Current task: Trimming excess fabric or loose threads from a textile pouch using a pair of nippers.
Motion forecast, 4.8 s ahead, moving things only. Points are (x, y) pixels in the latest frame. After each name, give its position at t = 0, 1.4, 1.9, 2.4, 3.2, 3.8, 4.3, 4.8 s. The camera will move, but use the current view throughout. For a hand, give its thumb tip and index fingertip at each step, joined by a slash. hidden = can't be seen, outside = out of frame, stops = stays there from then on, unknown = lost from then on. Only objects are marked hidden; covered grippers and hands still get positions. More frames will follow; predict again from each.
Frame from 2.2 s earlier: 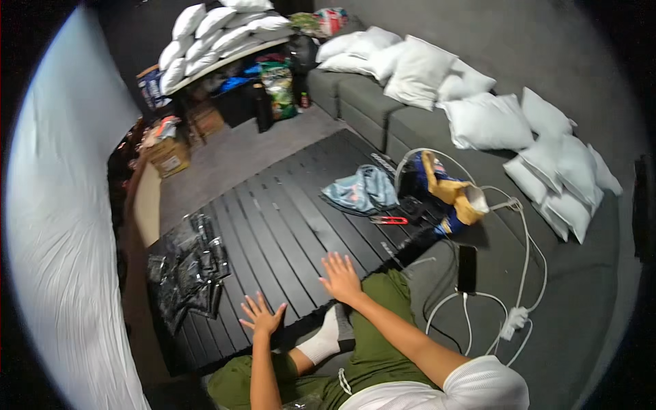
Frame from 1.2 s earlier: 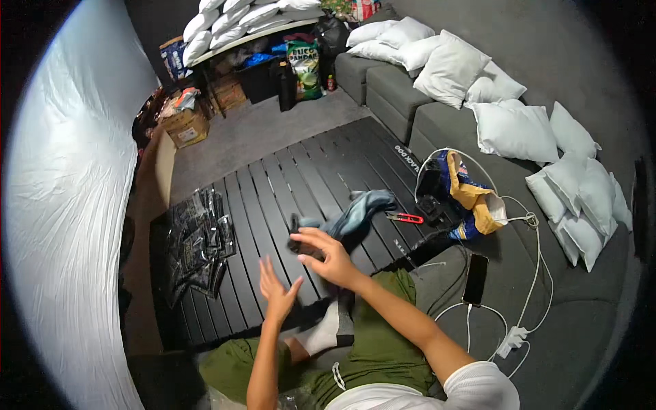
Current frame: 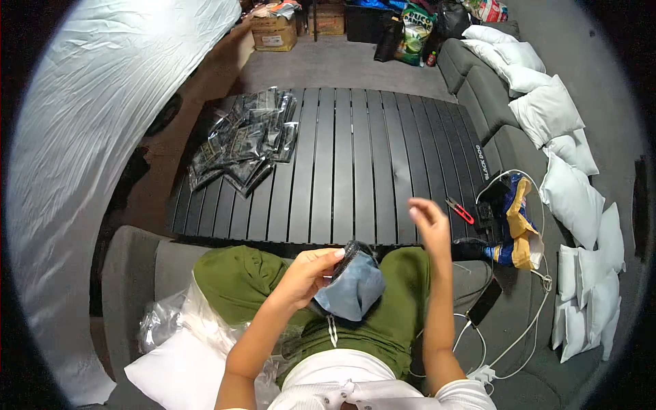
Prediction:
light blue fabric sleeve with black trim: (352, 284) (345, 271) (334, 270) (332, 274) (344, 279) (344, 271) stops
red-handled thread nippers: (460, 211) (417, 260) (398, 281) (377, 302) (405, 288) (377, 312) (376, 310) (402, 306)
left hand: (339, 253)/(350, 259) (354, 291)/(360, 273) (351, 297)/(354, 276) (353, 302)/(355, 283) (360, 317)/(361, 315) (359, 309)/(357, 303) (354, 305)/(353, 300) (355, 306)/(353, 299)
right hand: (413, 212)/(411, 203) (394, 269)/(390, 264) (374, 286)/(377, 284) (366, 298)/(369, 293) (382, 293)/(390, 292) (374, 307)/(376, 298) (373, 306)/(374, 296) (408, 293)/(396, 299)

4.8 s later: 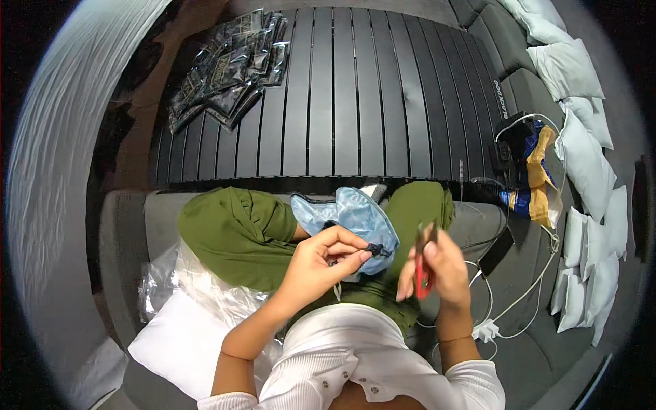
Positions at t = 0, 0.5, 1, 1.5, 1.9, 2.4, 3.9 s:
red-handled thread nippers: (423, 262) (385, 284) (390, 284) (406, 279) (402, 275) (394, 275) (377, 279)
left hand: (364, 257)/(361, 247) (363, 255)/(362, 245) (363, 263)/(363, 251) (367, 262)/(373, 232) (371, 260)/(379, 245) (367, 251)/(372, 241) (353, 248)/(348, 241)
right hand: (429, 244)/(413, 250) (386, 270)/(376, 275) (391, 266)/(377, 271) (413, 259)/(394, 275) (422, 235)/(390, 287) (398, 240)/(395, 280) (387, 249)/(374, 292)

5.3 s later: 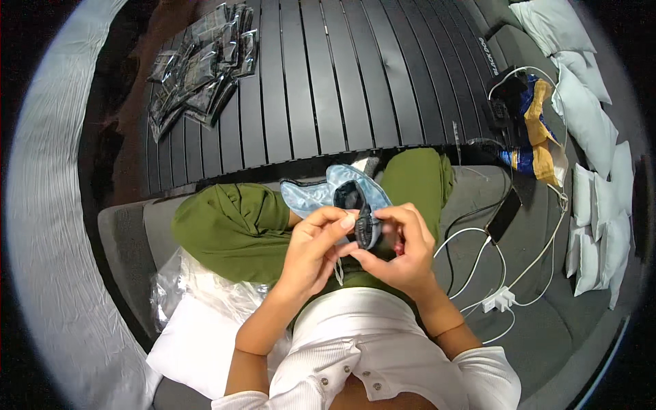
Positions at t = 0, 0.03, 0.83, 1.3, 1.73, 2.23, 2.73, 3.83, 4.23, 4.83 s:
light blue fabric sleeve with black trim: (341, 197) (340, 197) (354, 203) stops
red-handled thread nippers: (398, 244) (395, 244) (456, 226) (449, 224) (443, 223) (442, 219) (441, 221) (439, 225) stops
left hand: (342, 223)/(343, 220) (344, 223)/(347, 219) (428, 200)/(430, 196) (429, 205)/(428, 205) (428, 201)/(427, 203) (429, 200)/(430, 203) (430, 207)/(431, 209) (428, 207)/(430, 209) (428, 205)/(431, 209) (427, 201)/(430, 204)
right hand: (356, 247)/(381, 215) (359, 244)/(381, 215) (453, 212)/(448, 214) (441, 218)/(448, 224) (436, 223)/(452, 233) (435, 219)/(451, 231) (432, 220)/(448, 233) (433, 225)/(448, 235) stops

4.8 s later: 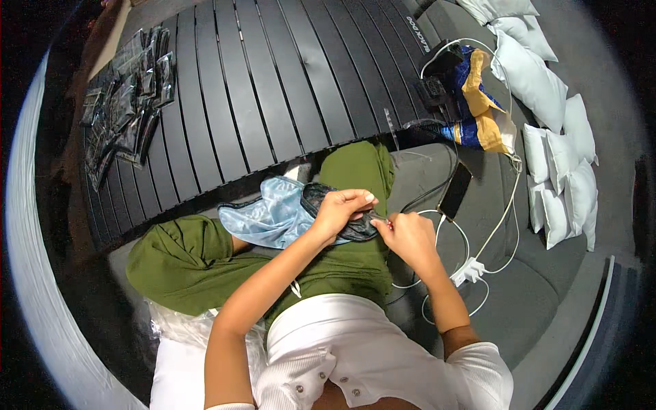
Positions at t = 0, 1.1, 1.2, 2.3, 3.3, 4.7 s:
light blue fabric sleeve with black trim: (292, 212) (289, 213) (288, 214) (269, 216) (277, 228) (263, 220)
red-handled thread nippers: (384, 220) (407, 205) (411, 207) (336, 276) (348, 197) (338, 238)
left hand: (368, 197)/(372, 199) (374, 208)/(374, 202) (372, 210)/(368, 210) (286, 213)/(317, 228) (311, 267)/(321, 274) (308, 249)/(315, 238)
right hand: (377, 223)/(396, 229) (380, 223)/(396, 213) (383, 224)/(400, 214) (309, 267)/(318, 256) (323, 216)/(330, 223) (320, 252)/(342, 238)

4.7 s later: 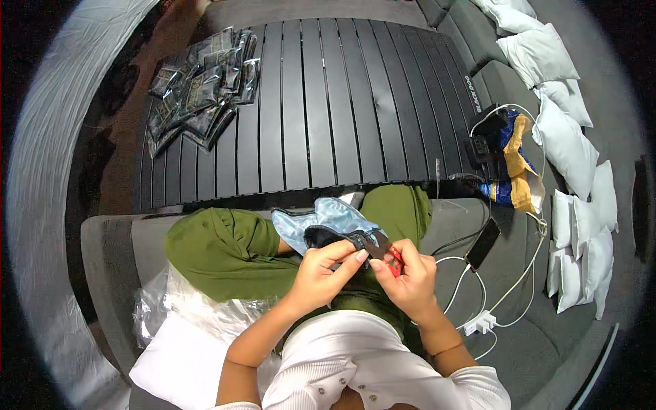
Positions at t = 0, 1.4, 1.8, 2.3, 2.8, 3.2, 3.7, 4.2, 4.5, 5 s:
light blue fabric sleeve with black trim: (328, 224) (327, 227) (334, 231) (344, 232) (373, 233) (341, 233) (343, 245) (358, 242) (334, 245) (212, 158)
red-handled thread nippers: (386, 254) (381, 258) (409, 248) (448, 217) (486, 211) (466, 206) (440, 200) (456, 182) (437, 183) (388, 209)
left hand: (362, 257)/(368, 249) (358, 267)/(359, 256) (340, 236)/(353, 235) (360, 272)/(370, 252) (357, 250)/(358, 250) (356, 284)/(350, 282) (344, 271)/(323, 275) (337, 281)/(305, 276) (325, 235)/(312, 261) (165, 33)/(226, 92)
right hand: (369, 263)/(389, 255) (366, 265)/(387, 259) (387, 261)/(410, 249) (415, 238)/(434, 237) (460, 206)/(470, 215) (376, 281)/(404, 254) (420, 205)/(424, 208) (439, 195)/(444, 195) (434, 179)/(418, 188) (366, 216)/(377, 221)

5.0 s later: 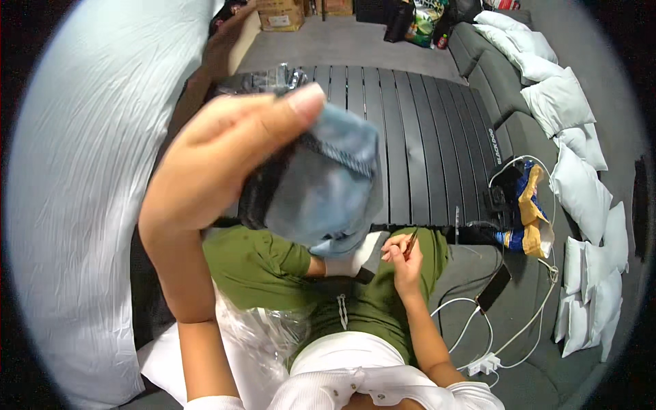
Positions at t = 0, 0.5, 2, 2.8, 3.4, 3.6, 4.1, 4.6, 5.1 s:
light blue fabric sleeve with black trim: (318, 179) (258, 85) (335, 266) (346, 276) (350, 274) (339, 274) (322, 274) (317, 265) (297, 260)
red-handled thread nippers: (409, 246) (405, 251) (502, 251) (510, 261) (487, 254) (467, 251) (434, 261) (435, 251) (458, 288)
left hand: (305, 97)/(326, 140) outside (196, 276)/(204, 253) (193, 265)/(198, 239) (213, 259)/(215, 247) (218, 258)/(218, 249) (365, 267)/(386, 250) (370, 292)/(375, 275) (354, 273)/(358, 240)
right hand: (389, 249)/(399, 255) (427, 234)/(405, 245) (487, 242)/(500, 250) (487, 254)/(502, 265) (455, 265)/(474, 270) (431, 272)/(454, 272) (394, 292)/(424, 287) (393, 283)/(424, 273) (407, 269)/(434, 280)

